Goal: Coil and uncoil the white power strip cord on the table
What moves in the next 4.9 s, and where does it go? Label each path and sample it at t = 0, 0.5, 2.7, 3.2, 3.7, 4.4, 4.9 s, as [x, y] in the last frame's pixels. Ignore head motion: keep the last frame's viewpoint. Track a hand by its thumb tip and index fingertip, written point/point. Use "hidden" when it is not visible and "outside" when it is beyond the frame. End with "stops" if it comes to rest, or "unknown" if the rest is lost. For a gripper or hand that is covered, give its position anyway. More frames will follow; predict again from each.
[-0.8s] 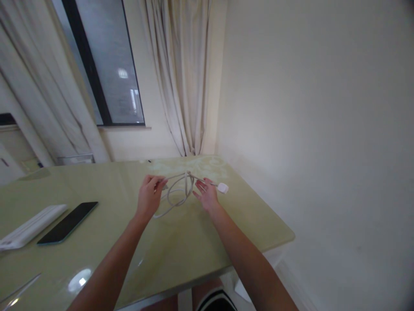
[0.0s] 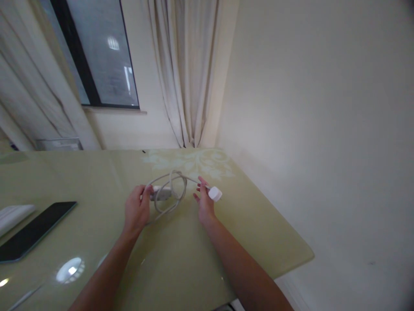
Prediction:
white power strip with cord and plug: [171, 192] [169, 197] [178, 195] [189, 208] [196, 199] [194, 214] [192, 212]
left hand: [150, 185]/[152, 192] [147, 186]/[152, 195] [170, 193]/[171, 192] [187, 212]/[186, 215] [182, 214]/[182, 202] [190, 227]/[190, 236] [191, 227]/[183, 240]
right hand: [202, 181]/[199, 178] [199, 184]/[194, 182] [200, 183]/[197, 188] [208, 181]/[204, 186] [218, 179]/[213, 182] [224, 173]/[221, 180] [217, 173]/[214, 177]

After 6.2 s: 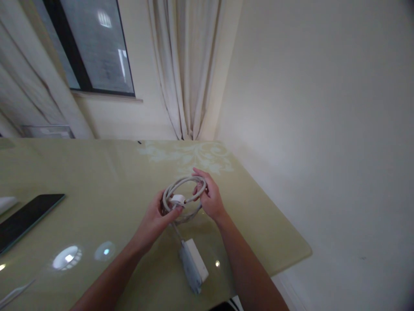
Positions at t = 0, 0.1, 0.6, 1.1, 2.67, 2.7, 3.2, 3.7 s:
white power strip with cord and plug: [186, 215] [186, 215] [183, 217] [184, 220] [193, 171] [198, 169] [205, 169] hidden
left hand: [185, 205]/[177, 190] [183, 203]/[171, 185] [184, 205]/[179, 196] [178, 203]/[182, 198] [151, 186]/[153, 187] [151, 186]/[154, 187] [157, 190]/[160, 194] [165, 197]/[168, 193]
right hand: [197, 189]/[192, 170] [193, 192]/[193, 169] [190, 191]/[187, 175] [185, 192]/[187, 177] [189, 182]/[189, 168] [192, 180]/[192, 166] [166, 197]/[163, 186] unknown

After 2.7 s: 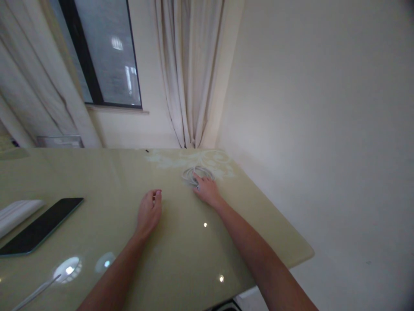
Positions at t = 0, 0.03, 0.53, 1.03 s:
white power strip with cord and plug: [198, 177] [202, 175] [209, 175] hidden
left hand: [159, 191]/[161, 192] [160, 191]/[161, 192] [164, 195]/[167, 200] [172, 202]/[174, 198]
right hand: [194, 188]/[194, 174] [196, 186]/[197, 173] [173, 202]/[170, 192] unknown

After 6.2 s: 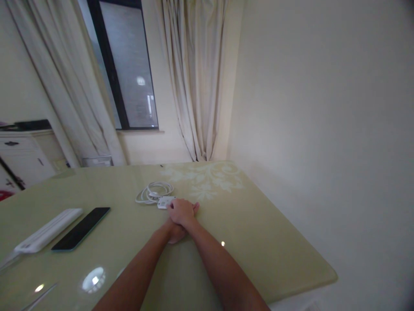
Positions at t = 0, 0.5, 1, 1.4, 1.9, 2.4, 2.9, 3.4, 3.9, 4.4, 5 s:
white power strip with cord and plug: [157, 195] [157, 195] [154, 195] [171, 192] [193, 199] [201, 196] [170, 174] [173, 180] [173, 179] [177, 180] [177, 181]
right hand: [168, 206]/[171, 209] [161, 206]/[164, 198] [160, 198]/[167, 195] [173, 172]/[181, 165] [202, 157]/[199, 158] [224, 153]/[215, 151] [209, 165]/[208, 165] [175, 168]/[175, 171] [179, 165]/[181, 173] [176, 168]/[182, 175] [180, 163]/[186, 174]

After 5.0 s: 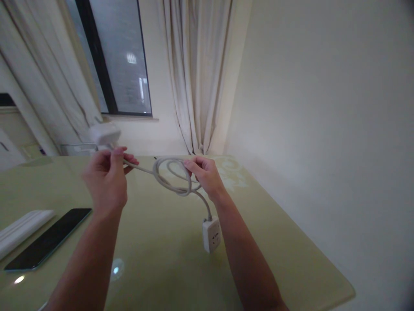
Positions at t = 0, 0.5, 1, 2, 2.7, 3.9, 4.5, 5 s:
white power strip with cord and plug: [176, 181] [181, 173] [193, 167] [199, 163] [199, 162] [158, 170] [168, 191] [166, 187]
left hand: [121, 148]/[125, 152] [109, 151]/[120, 151] [119, 144]/[132, 148] [154, 159]/[146, 146] [158, 163]/[139, 138] [153, 153]/[161, 162] [170, 166]/[170, 178] [152, 154]/[157, 167]
right hand: [182, 160]/[188, 173] [187, 158]/[198, 166] [206, 146]/[213, 159] [214, 143]/[219, 157] [217, 143]/[221, 160] [195, 155]/[190, 153] [191, 164]/[184, 165] [178, 177]/[184, 158]

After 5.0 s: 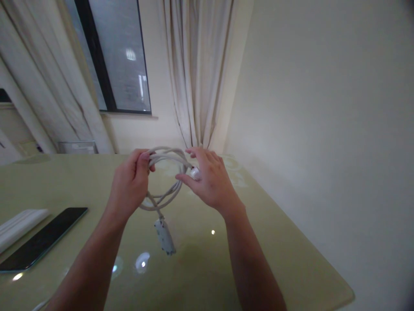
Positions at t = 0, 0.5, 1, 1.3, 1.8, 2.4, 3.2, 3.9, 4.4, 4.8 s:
white power strip with cord and plug: [164, 187] [167, 180] [173, 186] [173, 194] [169, 185] [171, 191] [176, 185] [187, 190] [193, 181] [204, 172]
left hand: [150, 153]/[155, 166] [152, 154]/[160, 159] [167, 159]/[176, 159] [167, 159]/[175, 161] [161, 154]/[170, 158] [169, 159]/[177, 159] [162, 160]/[171, 148] [148, 158]/[146, 156] [130, 151]/[132, 151] [161, 161]/[153, 154]
right hand: [177, 176]/[183, 157] [195, 150]/[203, 146] [179, 163]/[184, 151] [175, 164]/[182, 153] [168, 174]/[176, 162] [169, 177]/[181, 161] [176, 165]/[180, 157] [195, 156]/[203, 161] [211, 149]/[213, 154] [231, 140]/[228, 150]

